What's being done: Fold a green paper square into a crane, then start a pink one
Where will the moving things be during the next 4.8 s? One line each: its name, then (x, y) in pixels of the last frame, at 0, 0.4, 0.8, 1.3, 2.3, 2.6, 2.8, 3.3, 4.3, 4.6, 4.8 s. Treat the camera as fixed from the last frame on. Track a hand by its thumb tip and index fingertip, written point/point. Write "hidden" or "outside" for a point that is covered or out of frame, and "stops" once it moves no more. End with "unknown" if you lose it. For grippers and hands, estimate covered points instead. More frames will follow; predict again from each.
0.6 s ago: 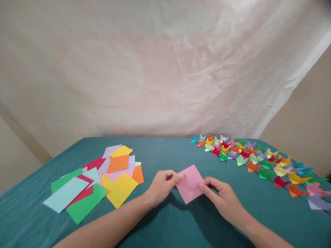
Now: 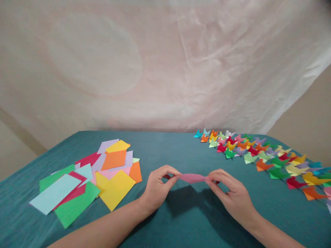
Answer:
pink paper square: (192, 178) (200, 188) (199, 188) (203, 187) (198, 179) (198, 182) (198, 183) (196, 177) (195, 178) (193, 181) (193, 181)
left hand: (179, 176)/(180, 179) (182, 188)/(187, 193) (182, 186)/(185, 193) (182, 185)/(184, 184) (178, 183)/(187, 173) (182, 186)/(191, 176) (184, 186)/(192, 182) (184, 181)/(187, 184) (185, 179)/(184, 186) (185, 183)/(186, 186) (185, 184)/(186, 187)
right hand: (211, 182)/(208, 184) (216, 186)/(212, 188) (217, 188)/(216, 194) (215, 187)/(212, 185) (214, 180)/(210, 178) (213, 181)/(209, 178) (212, 181)/(208, 179) (215, 183)/(206, 181) (208, 184)/(206, 192) (204, 189)/(203, 194) (204, 184)/(203, 192)

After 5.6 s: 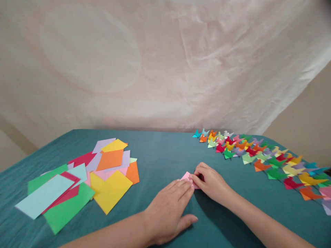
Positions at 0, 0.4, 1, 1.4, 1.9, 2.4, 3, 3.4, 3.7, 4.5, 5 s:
right hand: (193, 175)/(197, 182) (194, 175)/(196, 179) (205, 194)/(193, 185) (204, 195)/(193, 184) (204, 195)/(192, 184) (204, 195)/(192, 183) (204, 195)/(192, 184) (204, 194)/(192, 185) (205, 195)/(191, 187) (208, 200)/(191, 189) (224, 199)/(203, 191)

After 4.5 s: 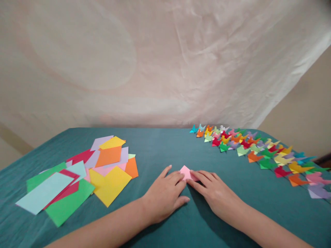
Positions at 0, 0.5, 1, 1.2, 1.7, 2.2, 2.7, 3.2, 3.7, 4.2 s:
pink paper square: (185, 173) (187, 175) (188, 175) (188, 175) (186, 174) (184, 176) (184, 176) (185, 176) (186, 176) (188, 181)
left hand: (189, 201)/(189, 185) (190, 201)/(188, 187) (190, 201)/(189, 186) (190, 200)/(191, 186) (189, 198)/(191, 185) (183, 196)/(178, 187) (178, 197)/(172, 189) (177, 192)/(173, 188) (180, 186)/(181, 172) (177, 183)/(186, 173)
right hand: (203, 190)/(188, 181) (218, 188)/(199, 182) (216, 186)/(204, 183) (209, 186)/(199, 178) (203, 190)/(190, 181) (202, 190)/(191, 182) (205, 188)/(195, 182) (209, 184)/(202, 185) (201, 184)/(196, 176) (199, 184)/(196, 178)

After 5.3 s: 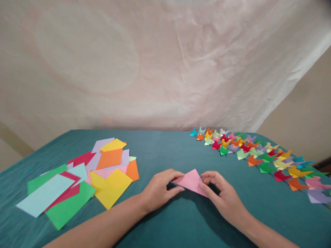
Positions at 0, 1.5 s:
left hand: (183, 189)/(186, 179) (183, 190)/(188, 191)
right hand: (203, 185)/(202, 179) (205, 187)/(194, 181)

